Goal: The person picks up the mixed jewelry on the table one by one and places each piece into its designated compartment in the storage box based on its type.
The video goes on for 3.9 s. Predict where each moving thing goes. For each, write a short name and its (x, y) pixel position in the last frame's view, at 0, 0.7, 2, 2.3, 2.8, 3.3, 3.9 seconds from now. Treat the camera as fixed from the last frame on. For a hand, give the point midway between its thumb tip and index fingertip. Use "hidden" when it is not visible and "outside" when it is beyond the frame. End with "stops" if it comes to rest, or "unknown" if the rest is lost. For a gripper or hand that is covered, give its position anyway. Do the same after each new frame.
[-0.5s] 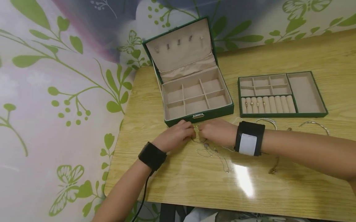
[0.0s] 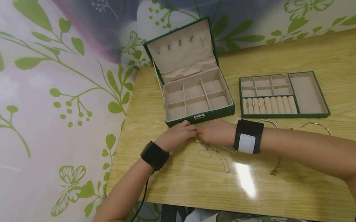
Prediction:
thin silver bracelet: (200, 136) (201, 121) (188, 79) (181, 72) (172, 85) (173, 94) (174, 99)
left hand: (195, 138) (194, 127) (174, 80) (161, 93) (167, 105) stops
right hand: (203, 136) (209, 119) (196, 73) (187, 69) (178, 79) (178, 90) (178, 92)

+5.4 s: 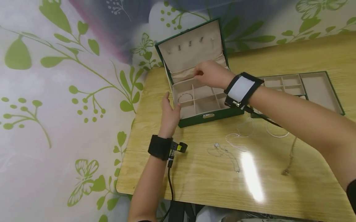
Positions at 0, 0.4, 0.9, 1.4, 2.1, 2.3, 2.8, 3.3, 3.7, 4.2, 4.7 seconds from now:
white-silver bangle: (277, 128) (277, 128) (277, 128) (278, 128) (276, 129) (275, 129) (279, 127) (274, 108) (265, 97) (250, 85) (235, 79)
left hand: (175, 97) (202, 95) (255, 117) (266, 128) (268, 127) (268, 128) (267, 130) (261, 110) (251, 96) (236, 87) (223, 82)
right hand: (194, 79) (227, 82) (282, 106) (286, 131) (283, 136) (283, 136) (285, 123) (286, 103) (278, 90) (261, 80) (246, 75)

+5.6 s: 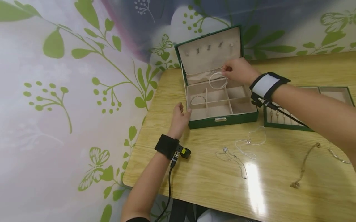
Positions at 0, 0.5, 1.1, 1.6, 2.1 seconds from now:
white-silver bangle: (218, 81) (217, 94) (216, 97) stops
right hand: (221, 75) (218, 87) (218, 91) (218, 90) (218, 86)

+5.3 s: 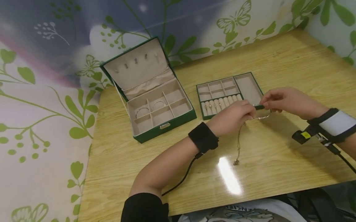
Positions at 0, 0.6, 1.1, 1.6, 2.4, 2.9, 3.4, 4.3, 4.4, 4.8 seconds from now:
twisted silver bangle: (260, 112) (237, 90) (228, 86) (226, 86) (203, 78) (179, 77) (170, 88) (172, 97) stops
left hand: (249, 117) (222, 94) (212, 91) (209, 91) (164, 86) (133, 109) (135, 117) (132, 120) stops
right hand: (258, 104) (245, 89) (237, 86) (233, 86) (209, 77) (182, 75) (172, 83) (173, 88) stops

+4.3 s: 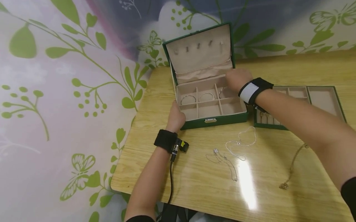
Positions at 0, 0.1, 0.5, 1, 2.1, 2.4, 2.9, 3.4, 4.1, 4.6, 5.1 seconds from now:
thin silver pendant necklace: (224, 162) (224, 162) (224, 162) (224, 162) (224, 162) (224, 162) (225, 161) (225, 161) (226, 142) (228, 126) (228, 115)
left hand: (178, 107) (178, 106) (178, 106) (180, 106) (207, 126) (220, 150) (222, 155) (222, 156) (214, 134) (209, 109) (208, 97)
right hand: (229, 84) (229, 84) (230, 85) (228, 88) (238, 127) (240, 151) (233, 168) (233, 167) (242, 129) (257, 100) (255, 85)

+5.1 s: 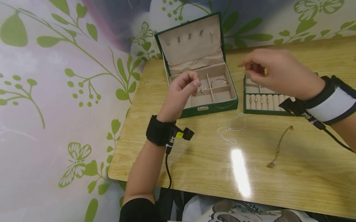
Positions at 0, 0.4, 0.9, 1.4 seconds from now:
thin silver pendant necklace: (220, 105) (213, 87) (205, 83) (195, 78)
left hand: (198, 85) (193, 85) (190, 87) (186, 87)
right hand: (241, 72) (238, 70) (219, 58) (197, 53)

